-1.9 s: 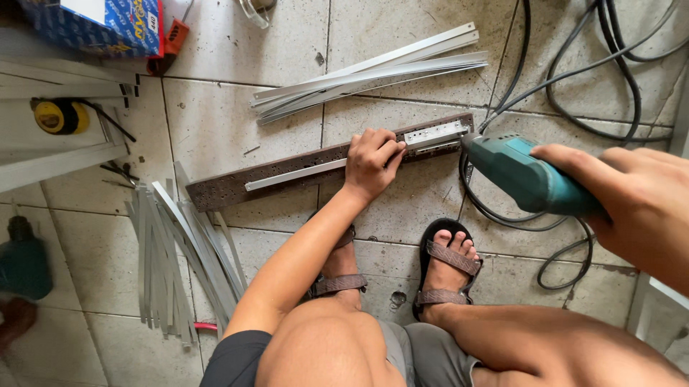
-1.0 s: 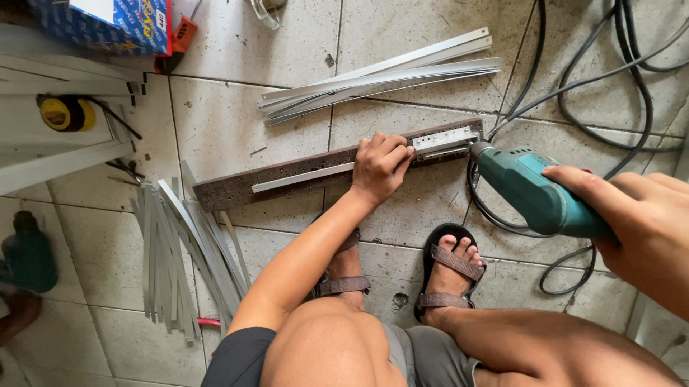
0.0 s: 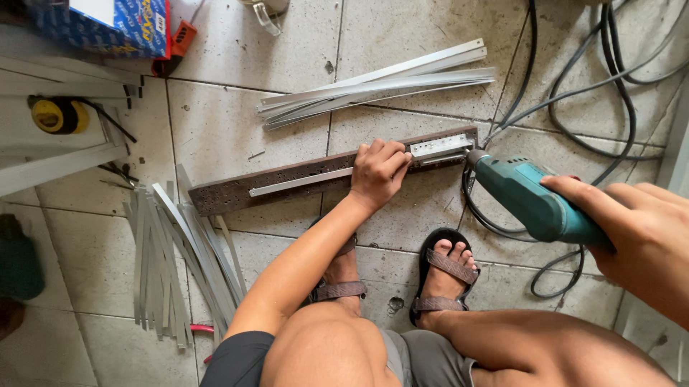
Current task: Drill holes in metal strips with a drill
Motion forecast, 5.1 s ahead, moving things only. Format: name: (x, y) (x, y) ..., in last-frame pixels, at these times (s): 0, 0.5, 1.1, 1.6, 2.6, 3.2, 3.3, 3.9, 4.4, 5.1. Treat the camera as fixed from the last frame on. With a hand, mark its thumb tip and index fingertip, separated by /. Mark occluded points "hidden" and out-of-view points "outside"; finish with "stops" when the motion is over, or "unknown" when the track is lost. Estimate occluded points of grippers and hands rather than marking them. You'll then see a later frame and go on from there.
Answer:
teal electric drill: (535, 201) (535, 202) (529, 198) (525, 196) (522, 212) (533, 217) (552, 224) (575, 251) (550, 246) (562, 261)
thin stack of metal strips: (358, 170) (358, 170) (358, 171) (356, 170) (355, 171) (356, 169) (356, 173) (360, 176) (371, 221) (385, 226)
left hand: (409, 155)/(401, 163) (409, 155)/(402, 162) (410, 155)/(401, 163) (409, 155)/(402, 163) (409, 156)/(403, 162) (408, 156)/(404, 162) (407, 156)/(403, 161) (402, 159)/(402, 160) (392, 205)/(393, 204) (400, 212)/(395, 212)
right hand: (596, 230)/(551, 181) (600, 236)/(554, 186) (590, 231)/(546, 184) (592, 228)/(548, 176) (581, 231)/(544, 192) (593, 237)/(557, 198) (619, 249)/(587, 202) (573, 278)/(566, 268) (544, 269)/(542, 266) (454, 202)/(461, 177)

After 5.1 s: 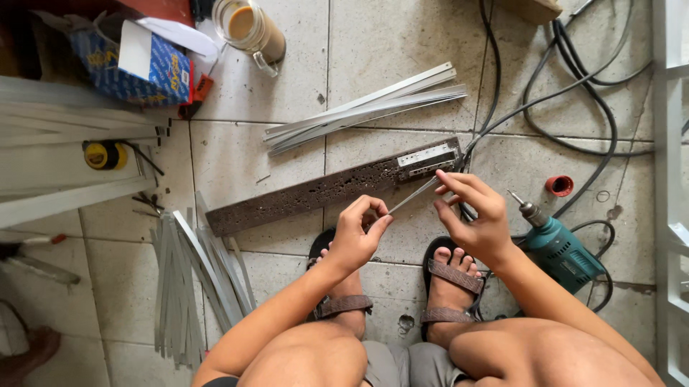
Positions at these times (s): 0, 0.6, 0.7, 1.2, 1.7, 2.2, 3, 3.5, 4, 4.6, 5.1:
thin stack of metal strips: (371, 224) (390, 209) (412, 196) (361, 111) stops
thin stack of metal strips: hidden hidden hidden hidden hidden (213, 270) (215, 292) (368, 205) (405, 237) (393, 203) (391, 211)
left hand: (390, 215)/(386, 216) (369, 225)/(366, 216) (347, 225)/(342, 222) (316, 132)/(309, 135) (311, 137)/(299, 121) (228, 269)/(211, 272) (205, 281)/(211, 282) (319, 234)/(327, 225) (332, 240)/(353, 228) (371, 221)/(382, 200) (382, 224)/(390, 202)
right hand: (436, 200)/(437, 175) (503, 169)/(504, 165) (534, 163)/(538, 154) (457, 258)/(448, 253) (438, 264)/(434, 260) (442, 259)/(438, 256) (444, 257)/(440, 254) (444, 221)/(433, 168) (449, 239)/(457, 234) (448, 180)/(485, 111) (479, 160)/(494, 97)

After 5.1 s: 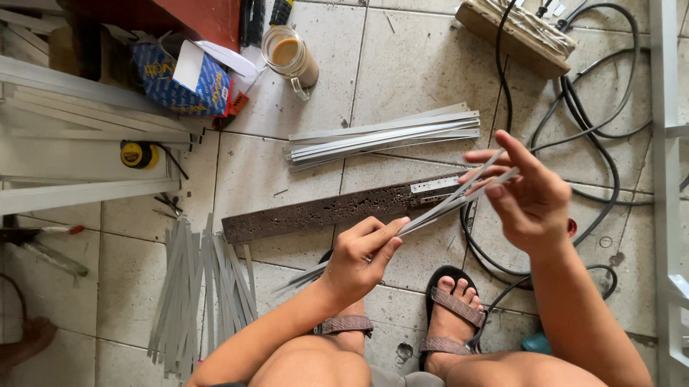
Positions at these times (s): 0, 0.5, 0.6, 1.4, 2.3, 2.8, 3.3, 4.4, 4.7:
thin stack of metal strips: (407, 227) (396, 239) (396, 241) (391, 260) (381, 272) (379, 277) (376, 273) (378, 276) (317, 257)
left hand: (397, 239)/(406, 219) (399, 244)/(403, 237) (403, 248)/(407, 241) (409, 250)/(414, 248) (416, 243)/(424, 239) (420, 239)/(430, 244) (421, 232)/(424, 255) (424, 248)/(429, 259) (427, 236)/(424, 235)
right hand: (492, 187)/(509, 132) (475, 201)/(473, 158) (461, 211)/(452, 171) (445, 221)/(442, 183) (429, 229)/(420, 207) (427, 236)/(425, 221) (426, 238)/(423, 222) (430, 248)/(426, 242) (451, 232)/(435, 239)

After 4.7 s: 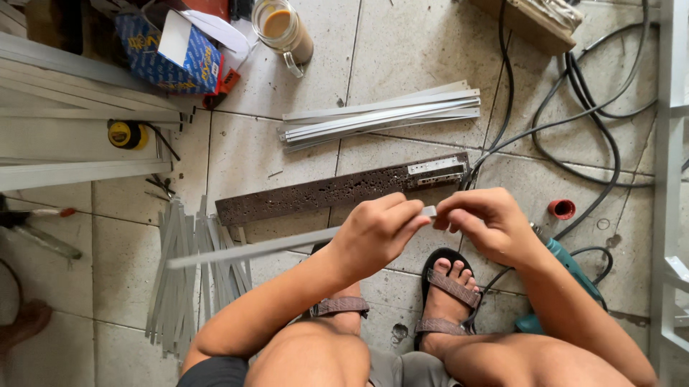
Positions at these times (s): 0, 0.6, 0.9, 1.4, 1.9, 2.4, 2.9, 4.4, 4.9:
thin stack of metal strips: (312, 238) (406, 187) (362, 203) (323, 245) (372, 265) (341, 247) (354, 206) (359, 189) (361, 190)
left hand: (424, 215)/(422, 214) (300, 199)/(302, 193) (351, 222)/(343, 188) (427, 221)/(429, 212) (418, 227)/(422, 221) (423, 223)/(424, 217) (390, 203)/(392, 195) (384, 186)/(384, 183) (389, 187)/(389, 179)
right hand: (449, 210)/(433, 218) (558, 177)/(552, 183) (502, 193)/(496, 199) (434, 208)/(435, 226) (432, 219)/(431, 210) (445, 210)/(432, 198) (455, 183)/(452, 171) (456, 169)/(457, 166) (456, 161)/(451, 164)

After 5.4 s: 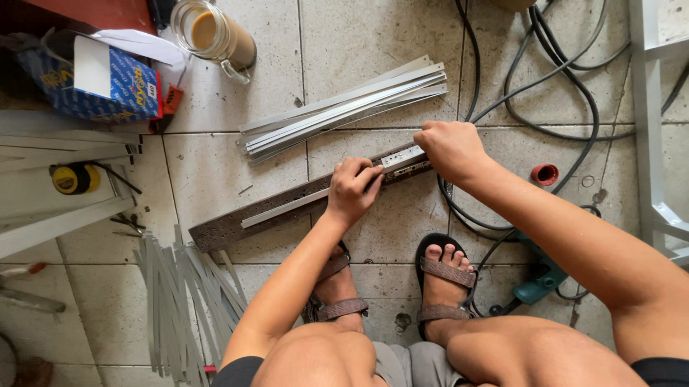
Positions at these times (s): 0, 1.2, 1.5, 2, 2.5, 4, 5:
teal electric drill: (544, 261) (555, 237) (598, 231) (514, 211) (515, 209) (499, 190) (494, 193)
right hand: (429, 140)/(429, 150) (557, 259)/(554, 265) (596, 270)/(615, 253) (551, 259)/(550, 199) (551, 249)/(546, 193) (552, 229)/(510, 165) (553, 219)/(501, 167)

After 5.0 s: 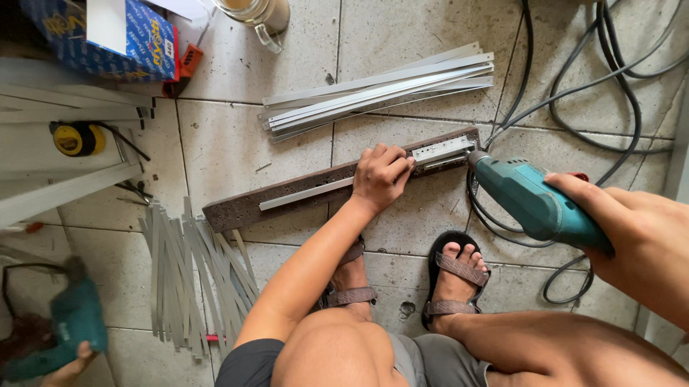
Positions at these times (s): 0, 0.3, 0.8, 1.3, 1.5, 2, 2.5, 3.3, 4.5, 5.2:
teal electric drill: (535, 202) (532, 203) (529, 204) (526, 204) (525, 205) (519, 204) (518, 202) (619, 245) (683, 320) (683, 320)
thin stack of metal strips: (363, 178) (363, 178) (364, 178) (362, 178) (363, 179) (363, 179) (363, 177) (360, 182) (430, 231) (432, 221)
left hand: (412, 161)/(403, 167) (412, 162)/(405, 167) (411, 162)/(407, 165) (411, 161)/(407, 165) (411, 162)/(407, 165) (411, 162)/(407, 165) (411, 162)/(408, 165) (410, 164)/(407, 161) (436, 237)/(425, 231) (428, 216)/(449, 212)
right hand: (597, 238)/(553, 180) (596, 246)/(550, 181) (592, 247)/(548, 183) (594, 246)/(546, 183) (589, 239)/(545, 182) (589, 240)/(542, 181) (580, 240)/(541, 181) (627, 287)/(624, 265) (553, 250)/(579, 205) (519, 205)/(540, 154)

